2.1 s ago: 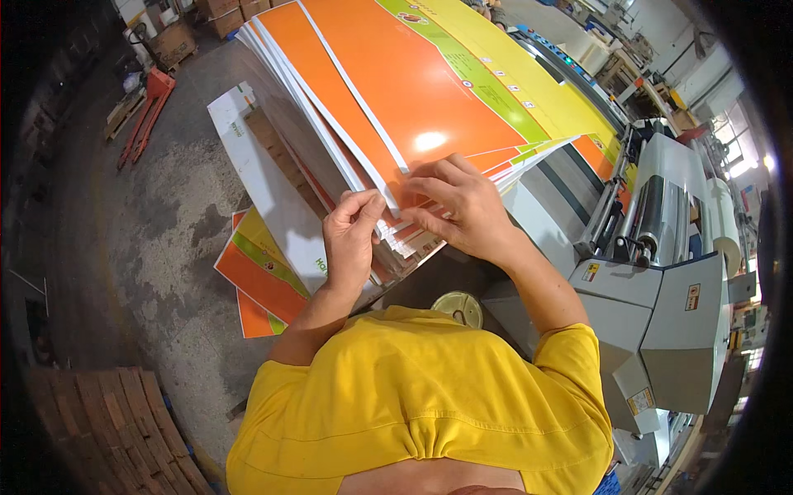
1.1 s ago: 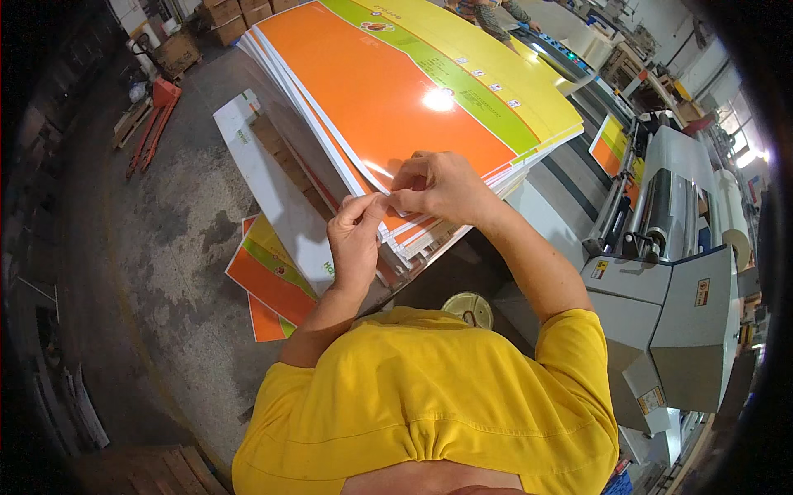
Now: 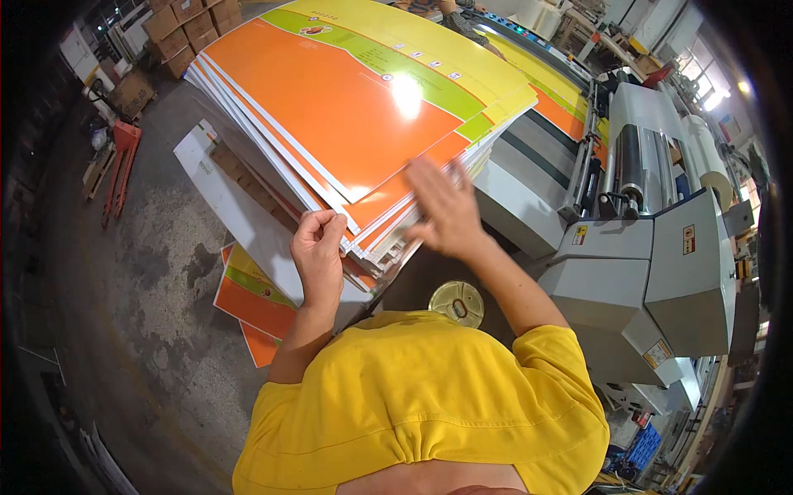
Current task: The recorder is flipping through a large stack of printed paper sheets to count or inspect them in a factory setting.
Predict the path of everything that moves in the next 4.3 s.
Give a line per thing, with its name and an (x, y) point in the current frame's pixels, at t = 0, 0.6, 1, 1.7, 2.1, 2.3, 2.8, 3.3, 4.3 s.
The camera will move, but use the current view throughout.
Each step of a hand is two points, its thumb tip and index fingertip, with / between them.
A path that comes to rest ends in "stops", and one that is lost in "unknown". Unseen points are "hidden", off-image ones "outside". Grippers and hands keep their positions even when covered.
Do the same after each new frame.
orange and yellow printed sheet: hidden hidden (356, 89) (356, 89) (356, 89) (356, 89) (356, 89) (359, 51) hidden
orange and yellow printed sheet: hidden hidden hidden (391, 189) (391, 189) (391, 189) (326, 199) (252, 97) (348, 93)
left hand: (340, 215)/(341, 220) (335, 217)/(336, 220) (333, 216)/(334, 214) (321, 202)/(314, 187) (316, 211)/(302, 187) (314, 214)/(293, 192) (318, 210)/(316, 194) (333, 212)/(328, 200) (328, 212)/(326, 198)
right hand: (406, 227)/(414, 167) (382, 282)/(365, 209) (380, 300)/(358, 231) (398, 205)/(423, 157) (384, 274)/(385, 220) (383, 261)/(380, 229) (347, 226)/(363, 196) (364, 130)/(373, 127) (355, 209)/(364, 185)

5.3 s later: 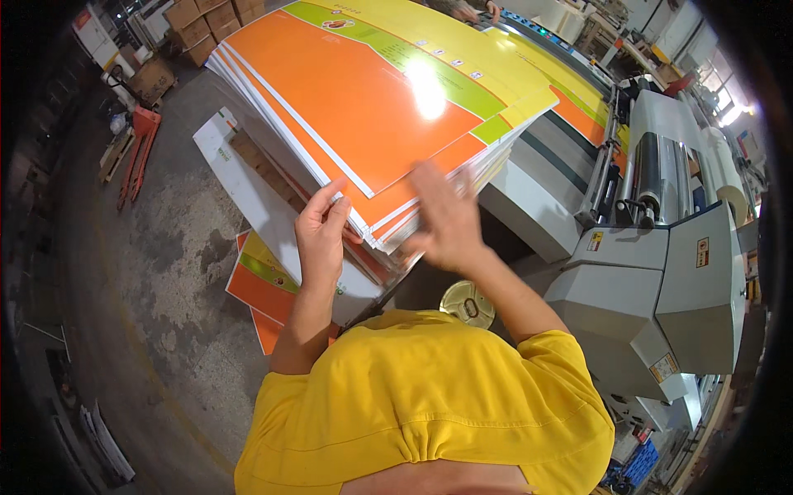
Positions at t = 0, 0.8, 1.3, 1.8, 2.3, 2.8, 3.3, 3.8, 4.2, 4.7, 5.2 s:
orange and yellow printed sheet: hidden (359, 94) (356, 87) (367, 78) (379, 79) (379, 79) hidden hidden hidden hidden hidden
orange and yellow printed sheet: hidden hidden hidden hidden hidden (358, 105) (361, 94) (367, 85) (380, 82) (399, 79) hidden
left hand: (345, 199)/(345, 180) (342, 199)/(343, 192) (351, 198)/(350, 193) (347, 199)/(348, 194) (344, 202)/(344, 198) (343, 202)/(346, 192) (347, 199)/(346, 191) (355, 200)/(346, 182) (352, 201)/(359, 193) (348, 203)/(353, 196) (348, 204)/(352, 197)
right hand: (403, 240)/(416, 180) (361, 208)/(376, 177) (379, 184)/(385, 174) (386, 179)/(393, 171) (392, 259)/(401, 189) (390, 203)/(395, 177) (377, 202)/(388, 190) (378, 140)/(387, 145) (372, 186)/(379, 175) (412, 246)/(413, 186) (437, 198)/(459, 144)

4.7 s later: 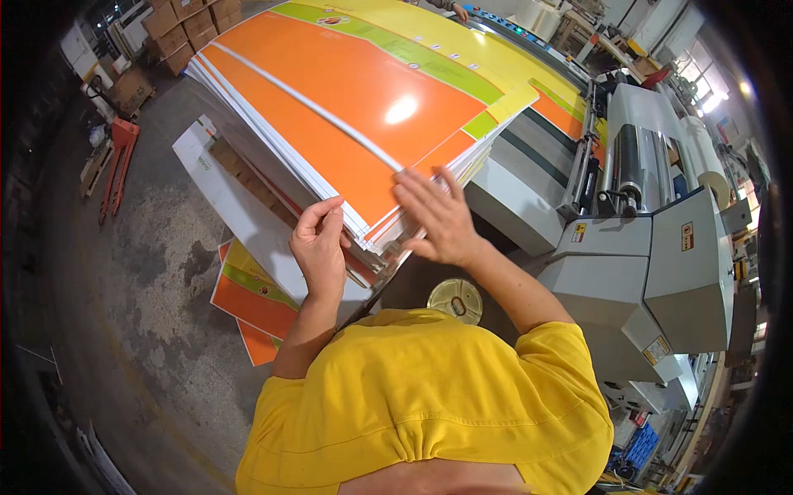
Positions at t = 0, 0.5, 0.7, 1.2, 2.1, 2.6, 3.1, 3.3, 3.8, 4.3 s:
orange and yellow printed sheet: (328, 148) (328, 148) (328, 148) (353, 95) (347, 81) (364, 36) hidden hidden hidden hidden
orange and yellow printed sheet: hidden hidden hidden hidden (324, 154) (342, 113) (369, 98) (362, 99) (372, 97) (365, 99)
left hand: (335, 206)/(341, 199) (335, 207)/(340, 200) (333, 207)/(332, 196) (335, 203)/(301, 179) (334, 195)/(334, 188) (330, 196)/(326, 186) (332, 199)/(309, 187) (337, 202)/(347, 204) stops
right hand: (402, 246)/(400, 187) (423, 198)/(443, 144) (384, 320)/(359, 264) (377, 217)/(374, 197) (389, 194)/(379, 172) (431, 158)/(431, 128) (411, 330)/(386, 264) (545, 397)/(544, 370) (567, 443)/(564, 444) (424, 247)/(417, 232)

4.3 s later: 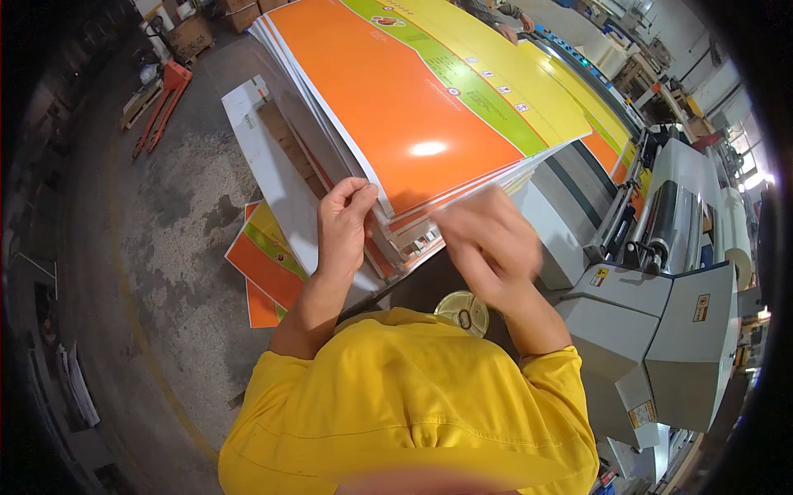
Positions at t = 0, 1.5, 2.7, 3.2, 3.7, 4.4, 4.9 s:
orange and yellow printed sheet: hidden hidden hidden (419, 97) (411, 85) (413, 82) (425, 74)
left hand: (372, 185)/(380, 186) (369, 189)/(366, 177) (362, 192)/(360, 183) (363, 186)/(364, 177) (372, 185)/(374, 180) stops
right hand: (446, 249)/(443, 232) (418, 186)/(411, 173) (396, 284)/(389, 221) (433, 210)/(441, 181) (392, 204)/(409, 177) (405, 170)/(417, 169) (414, 175)/(419, 170)

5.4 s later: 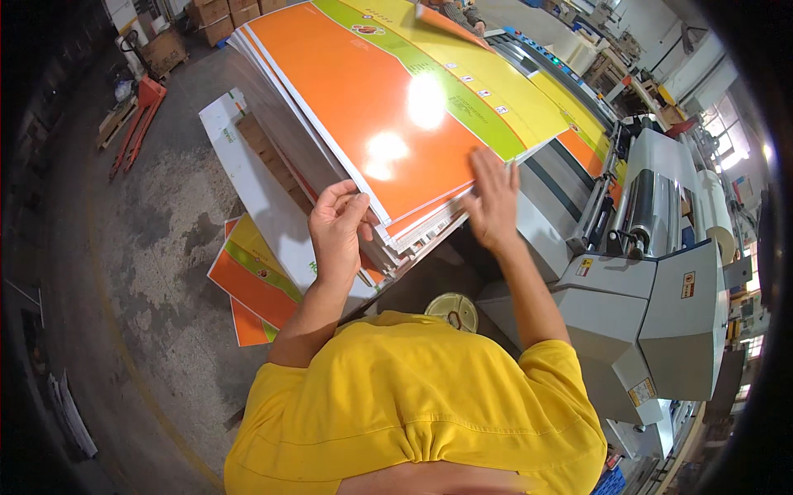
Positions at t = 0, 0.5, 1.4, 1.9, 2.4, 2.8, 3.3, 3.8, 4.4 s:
orange and yellow printed sheet: (403, 101) (402, 103) (404, 59) (441, 74) hidden hidden hidden hidden hidden
orange and yellow printed sheet: hidden hidden (376, 139) (376, 139) (405, 103) (407, 94) (413, 90) (423, 84) (423, 84)
orange and yellow printed sheet: hidden hidden hidden hidden hidden hidden hidden (351, 155) (408, 104)
left hand: (363, 192)/(359, 183) (359, 197)/(356, 188) (356, 190)/(355, 186) (354, 192)/(353, 186) (353, 194)/(350, 185) (349, 170)/(353, 172) (376, 247)/(380, 217) (368, 244)/(370, 219) (379, 171)/(365, 177)
right hand: (456, 191)/(474, 153) (468, 197)/(487, 153) (450, 91)/(458, 101) (479, 174)/(499, 145) (427, 279)/(423, 221) (404, 182)/(404, 166) (416, 188)/(407, 176) (392, 304)/(381, 241) (509, 226)/(485, 209)

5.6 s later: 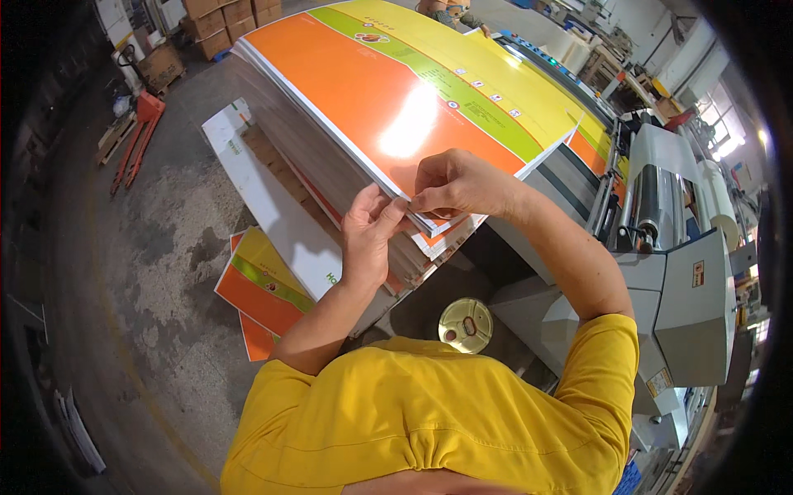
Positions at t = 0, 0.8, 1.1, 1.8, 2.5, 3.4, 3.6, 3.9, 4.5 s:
orange and yellow printed sheet: hidden hidden hidden (429, 104) (428, 76) (433, 100) (433, 100) (433, 100) hidden
orange and yellow printed sheet: hidden hidden hidden hidden (410, 164) (410, 164) (398, 172) (421, 112) (414, 100)
left hand: (399, 196)/(398, 180) (389, 189)/(394, 190) (380, 190)/(384, 189) (386, 203)/(390, 206) (390, 205)/(360, 172) (386, 206)/(362, 180) (387, 207)/(364, 181) (385, 201)/(373, 183) (392, 198)/(381, 175)
right hand: (415, 208)/(426, 204) (404, 185)/(414, 183) (417, 119)/(428, 95) (424, 306)/(409, 244) (473, 146)/(470, 132) (424, 352)/(399, 293) (489, 201)/(505, 164) (430, 324)/(414, 280) (418, 219)/(428, 174)

